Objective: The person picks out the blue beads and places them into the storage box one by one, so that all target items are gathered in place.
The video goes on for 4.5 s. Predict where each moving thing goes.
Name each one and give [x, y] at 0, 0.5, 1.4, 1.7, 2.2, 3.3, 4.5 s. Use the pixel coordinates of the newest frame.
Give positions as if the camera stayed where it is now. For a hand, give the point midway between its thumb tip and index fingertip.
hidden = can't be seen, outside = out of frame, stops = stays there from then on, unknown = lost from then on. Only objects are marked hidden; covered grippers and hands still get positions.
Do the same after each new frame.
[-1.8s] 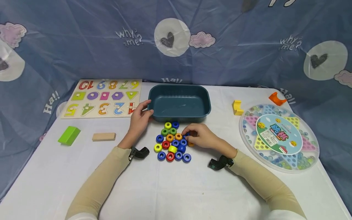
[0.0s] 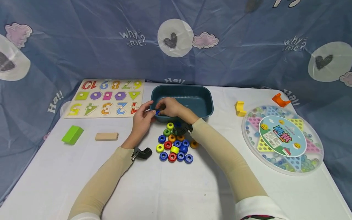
blue ring bead: [186, 143] [186, 143] [186, 143] [186, 143] [186, 143] [167, 108] [162, 108]
right hand: [154, 111] [160, 107] [184, 144] [183, 146] [183, 145] [162, 107] [176, 113]

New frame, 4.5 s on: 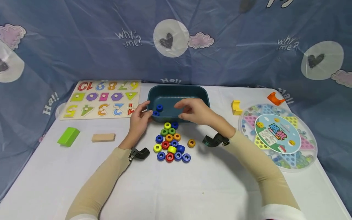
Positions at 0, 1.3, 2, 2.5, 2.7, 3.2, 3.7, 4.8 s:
blue ring bead: [180, 149] [181, 146] [182, 126] [170, 108] [165, 112] stops
right hand: [173, 113] [176, 145] [178, 126] [167, 110] [163, 112] [160, 111] [166, 116] [174, 131]

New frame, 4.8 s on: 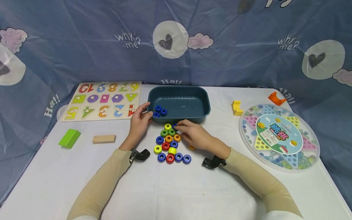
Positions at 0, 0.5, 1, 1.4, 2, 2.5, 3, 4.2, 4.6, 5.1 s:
blue ring bead: [175, 127] [181, 132] [180, 130] [173, 105] [167, 107] stops
blue ring bead: [186, 159] [186, 159] [186, 159] [186, 159] [186, 159] [186, 159] [186, 159] [186, 159] [185, 126] [176, 108]
right hand: [174, 132] [176, 133] [176, 130] [168, 107] [163, 106] [164, 105] [182, 143] [182, 162] [180, 130] [170, 109]

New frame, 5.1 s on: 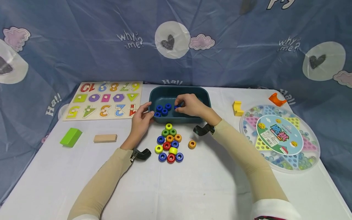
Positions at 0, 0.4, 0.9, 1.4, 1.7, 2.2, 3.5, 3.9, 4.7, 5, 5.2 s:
blue ring bead: [179, 157] [179, 157] [179, 157] [179, 157] [179, 157] [179, 158] [177, 109] stops
right hand: [171, 109] [167, 111] [168, 110] [176, 122] [175, 142] [175, 160] [173, 109] [170, 113] [172, 148] [173, 148] [174, 141]

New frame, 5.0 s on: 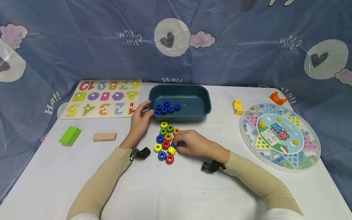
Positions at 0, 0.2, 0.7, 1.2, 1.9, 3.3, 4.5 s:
blue ring bead: [174, 144] [175, 139] [185, 107] [178, 108] stops
blue ring bead: [160, 139] [160, 139] [160, 139] [160, 139] [160, 139] [161, 122] hidden
right hand: [172, 147] [173, 140] [180, 108] [175, 110] [158, 127] [157, 123] [174, 101]

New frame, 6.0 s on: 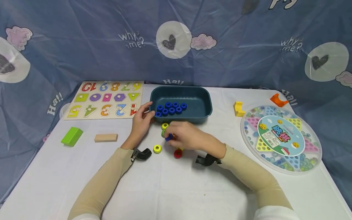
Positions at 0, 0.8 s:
blue ring bead: [169, 137] [186, 110]
right hand: [164, 139] [182, 111]

